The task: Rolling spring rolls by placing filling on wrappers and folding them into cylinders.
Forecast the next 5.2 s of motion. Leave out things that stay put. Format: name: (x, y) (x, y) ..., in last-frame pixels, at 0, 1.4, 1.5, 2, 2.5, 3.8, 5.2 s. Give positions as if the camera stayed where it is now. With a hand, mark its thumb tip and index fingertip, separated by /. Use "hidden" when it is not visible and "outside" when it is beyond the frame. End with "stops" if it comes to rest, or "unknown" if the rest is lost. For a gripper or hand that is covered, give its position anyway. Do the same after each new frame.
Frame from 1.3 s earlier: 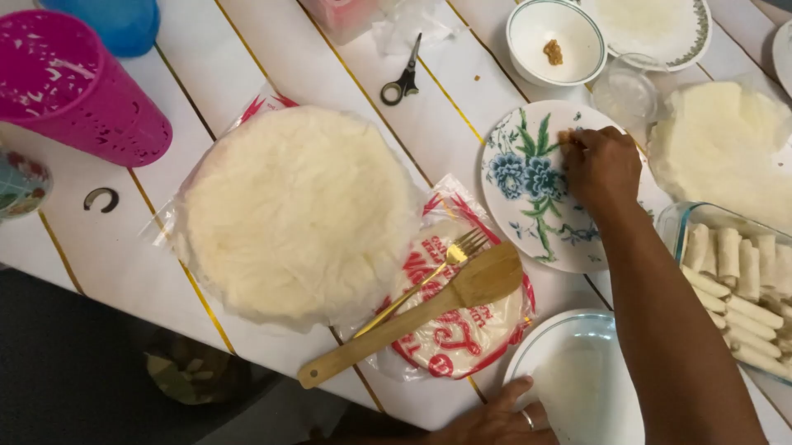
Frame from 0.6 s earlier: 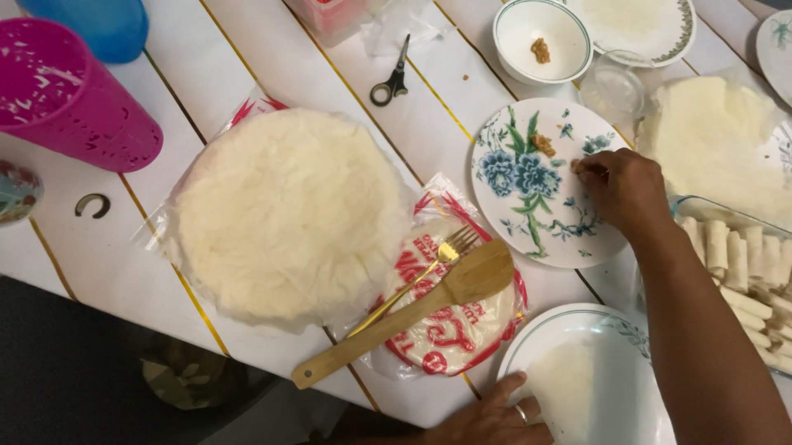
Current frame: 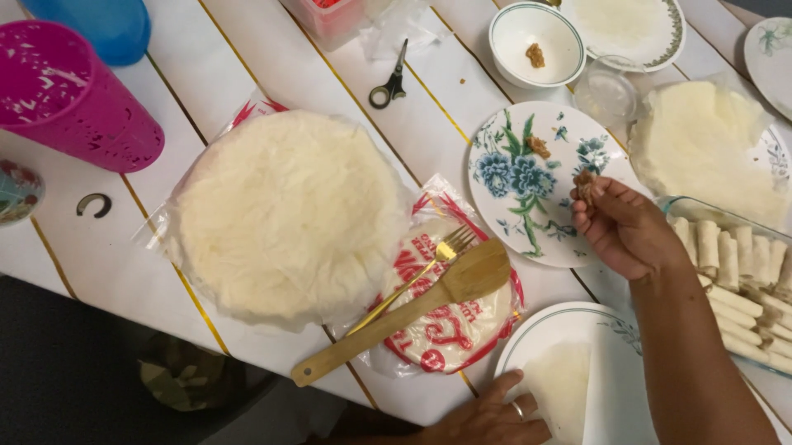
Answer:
brown filling portion shaped into a strip: (583, 189) (541, 222) (539, 221) (530, 226) (542, 220) (583, 223) (581, 242)
left hand: (530, 444)/(529, 438) outside/(535, 444) outside/(537, 442) outside outside/(535, 442) outside outside
right hand: (591, 189)/(584, 187) (548, 228)/(546, 219) (544, 227)/(544, 219) (532, 236)/(535, 214) (546, 218)/(543, 216) (593, 221)/(596, 211) (581, 241)/(579, 238)

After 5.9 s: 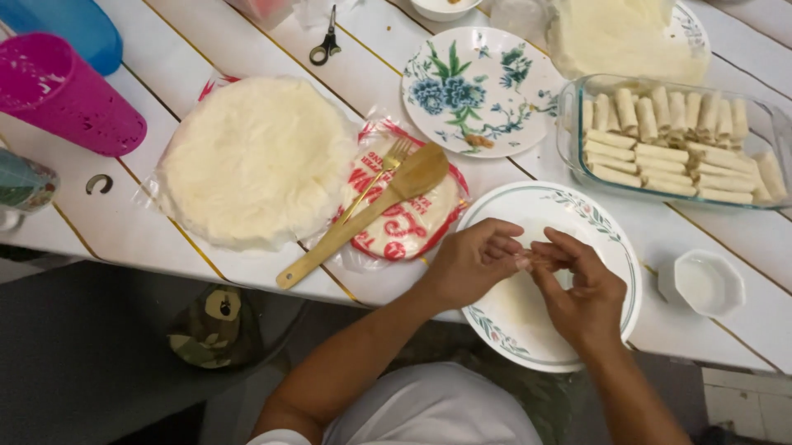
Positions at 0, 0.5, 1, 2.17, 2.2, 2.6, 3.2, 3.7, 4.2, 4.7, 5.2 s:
brown filling portion shaped into a strip: (527, 258) (536, 280) (541, 281) (529, 287) (529, 287) (526, 291) (522, 295) (520, 298) (520, 297) (515, 301) (512, 301)
left hand: (521, 265)/(519, 230) (526, 278)/(531, 265) (526, 285)/(535, 266) (524, 283)/(527, 279) (525, 282)/(528, 278) (529, 287)/(530, 283) (522, 295)/(531, 288) (520, 289)/(525, 287) (522, 297)/(521, 295) (513, 280)/(518, 278) (516, 284)/(520, 279)
right hand: (532, 264)/(547, 232) (535, 290)/(556, 254) (538, 293)/(554, 265) (533, 297)/(543, 261) (533, 297)/(543, 261) (528, 300)/(536, 262) (527, 303)/(532, 259) (523, 305)/(528, 260) (521, 308)/(524, 262) stops

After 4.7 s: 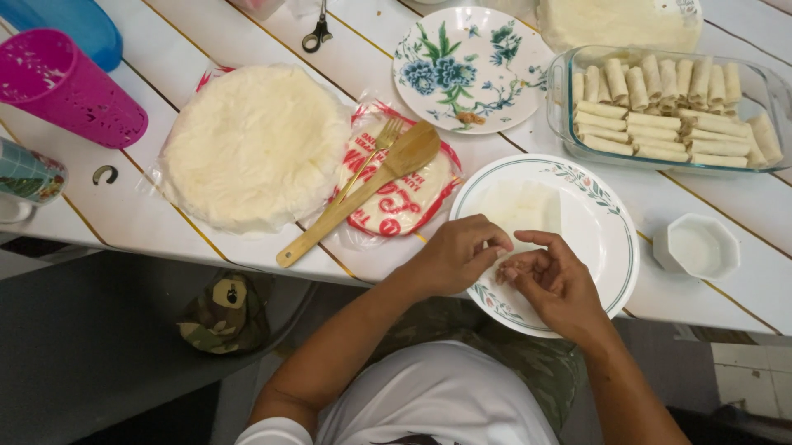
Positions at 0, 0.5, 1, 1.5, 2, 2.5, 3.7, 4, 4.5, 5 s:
brown filling portion shaped into a strip: (505, 273) (502, 273) (506, 275) (505, 275) (504, 277) (507, 273) (520, 254) (517, 259) stops
left hand: (502, 252)/(507, 250) (505, 255)/(509, 251) (504, 150)/(508, 154) (475, 128)/(480, 124) (486, 141)/(496, 138) (477, 158)/(500, 148) (512, 270)/(520, 231) (506, 266)/(516, 239) (510, 270)/(518, 256) (514, 272)/(521, 257)
right hand: (508, 277)/(512, 237) (508, 278)/(511, 237) (508, 276)/(511, 241) (509, 276)/(512, 241) (510, 279)/(513, 242) (512, 274)/(515, 240) (523, 265)/(531, 246) (526, 268)/(531, 245) (522, 269)/(525, 250) (522, 267)/(524, 250)

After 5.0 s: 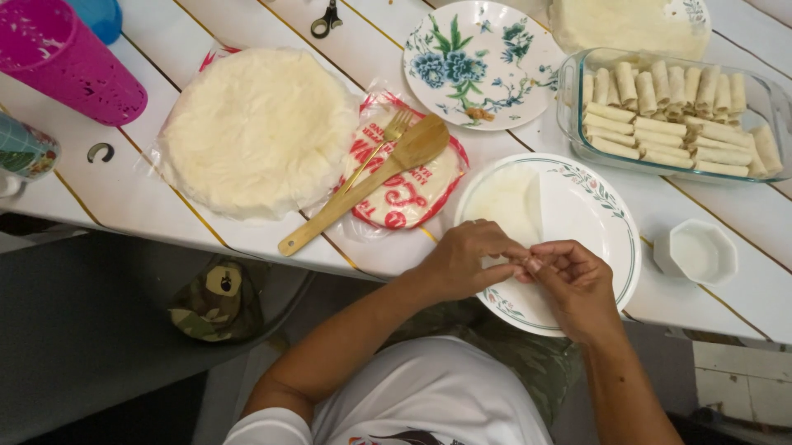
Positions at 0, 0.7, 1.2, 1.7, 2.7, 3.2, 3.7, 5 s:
brown filling portion shaped into a strip: (522, 262) (523, 262) (520, 262) (524, 262) (533, 258) (599, 268) (596, 260) (597, 251)
thin wedge-shaped spring roll wrapper: (510, 210) (510, 210) (510, 210) (510, 210) (510, 210) (522, 214) (564, 250) (556, 247)
left hand: (521, 269)/(529, 255) (520, 266)/(526, 256) (518, 262)/(522, 249) (517, 272)/(523, 249) (515, 281)/(524, 232) (507, 245)/(517, 249) (549, 279)/(561, 258) (520, 269)/(541, 237)
right hand: (529, 265)/(531, 248) (531, 266)/(529, 256) (519, 271)/(523, 244) (527, 273)/(534, 242) (541, 263)/(540, 249) (612, 272)/(612, 262) (613, 265)/(614, 253) (600, 253)/(606, 244)

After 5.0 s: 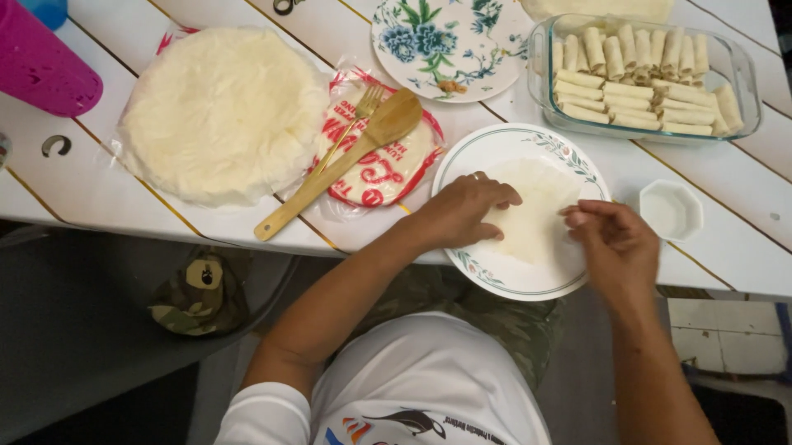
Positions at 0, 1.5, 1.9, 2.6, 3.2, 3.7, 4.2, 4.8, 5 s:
brown filling portion shaped into a strip: (569, 213) (580, 176) (598, 193) (566, 190) (526, 219) (516, 234) (514, 237) stops
left hand: (498, 238)/(516, 204) (525, 227)/(548, 220) (530, 231)/(548, 219) (528, 237)/(547, 223) (506, 236)/(525, 205) (511, 238)/(517, 223) (509, 242)/(511, 235) (510, 242)/(507, 229) (510, 242)/(502, 236)
right hand: (573, 215)/(578, 206) (587, 175)/(589, 169) (607, 192)/(610, 185) (574, 186)/(579, 182) (531, 223)/(536, 209) (527, 248)/(525, 230) (529, 246)/(524, 232) (529, 250)/(532, 236) (527, 247)/(530, 237)

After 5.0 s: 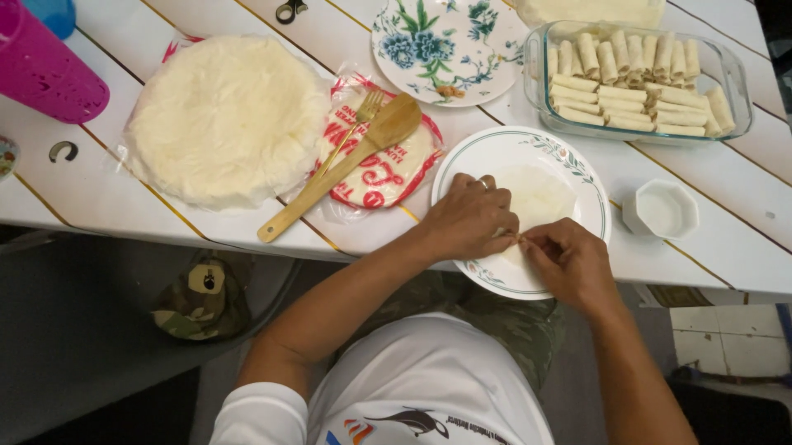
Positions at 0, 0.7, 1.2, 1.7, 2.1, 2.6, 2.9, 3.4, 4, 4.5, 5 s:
left hand: (510, 241)/(502, 235) (514, 240)/(516, 227) (509, 238)/(505, 234) (504, 241)/(507, 230) (505, 241)/(502, 236) (505, 239)/(506, 229) (509, 240)/(511, 227) (520, 244)/(516, 234) (520, 233)/(514, 231) (510, 238)/(506, 235) (511, 242)/(506, 235)
right hand: (527, 245)/(529, 236) (527, 246)/(526, 235) (527, 246)/(525, 237) (530, 253)/(530, 235) (524, 246)/(524, 235) (541, 229)/(536, 227) (530, 244)/(534, 232) (530, 248)/(532, 235) (535, 251)/(531, 235) (528, 247)/(526, 235) (536, 253)/(532, 239)

